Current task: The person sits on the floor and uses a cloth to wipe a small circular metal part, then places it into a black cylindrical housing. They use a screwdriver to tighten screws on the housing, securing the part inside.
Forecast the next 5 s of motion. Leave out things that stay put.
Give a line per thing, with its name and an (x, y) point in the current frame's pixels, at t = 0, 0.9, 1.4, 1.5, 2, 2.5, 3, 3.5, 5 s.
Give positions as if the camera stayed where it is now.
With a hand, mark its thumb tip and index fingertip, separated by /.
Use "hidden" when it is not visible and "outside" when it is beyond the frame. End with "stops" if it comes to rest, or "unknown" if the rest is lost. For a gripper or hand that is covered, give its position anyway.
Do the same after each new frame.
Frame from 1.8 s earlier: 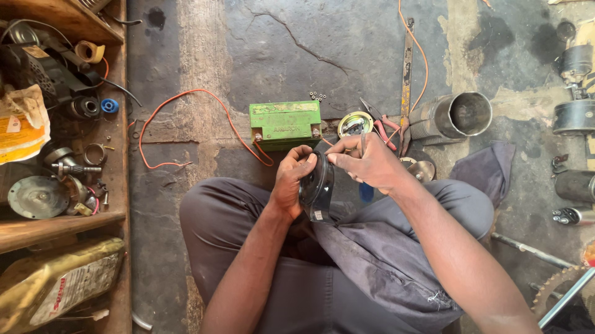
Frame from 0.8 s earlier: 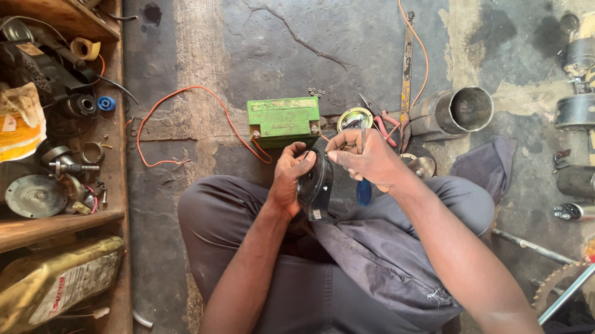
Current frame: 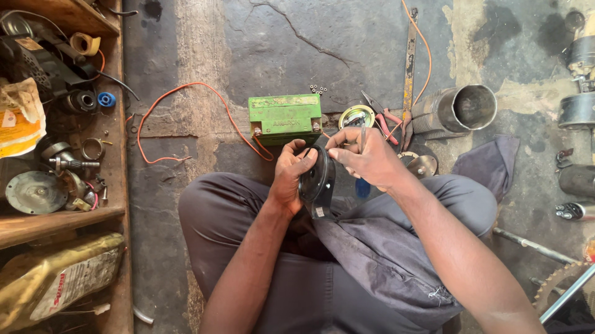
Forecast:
blue-handled screwdriver: (363, 170) (361, 156) (360, 157) (360, 157) (359, 158) (362, 170) stops

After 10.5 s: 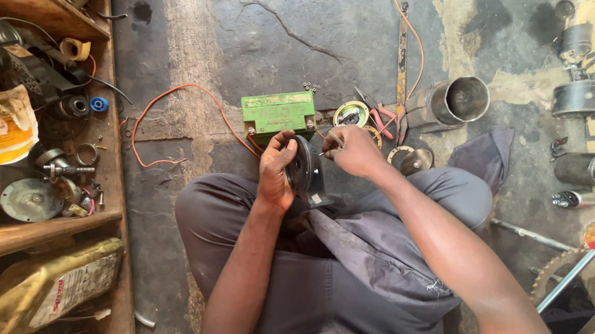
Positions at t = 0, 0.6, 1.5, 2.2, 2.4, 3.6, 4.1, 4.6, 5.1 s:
black round horn housing with bracket: (303, 169) (277, 161) (295, 152) stops
small silver screw: (315, 172) (285, 160) (311, 146) (312, 142) stops
left hand: (291, 142)/(291, 132) (256, 135)/(260, 125) (297, 146)/(284, 123) (294, 140)/(287, 124) stops
right hand: (329, 154)/(327, 148) (332, 180)/(331, 181) (316, 151)/(314, 140) (317, 146)/(316, 142) (319, 145)/(318, 140) (320, 149)/(319, 138) (320, 146)/(316, 134) (324, 150)/(320, 138) (322, 149)/(317, 140)

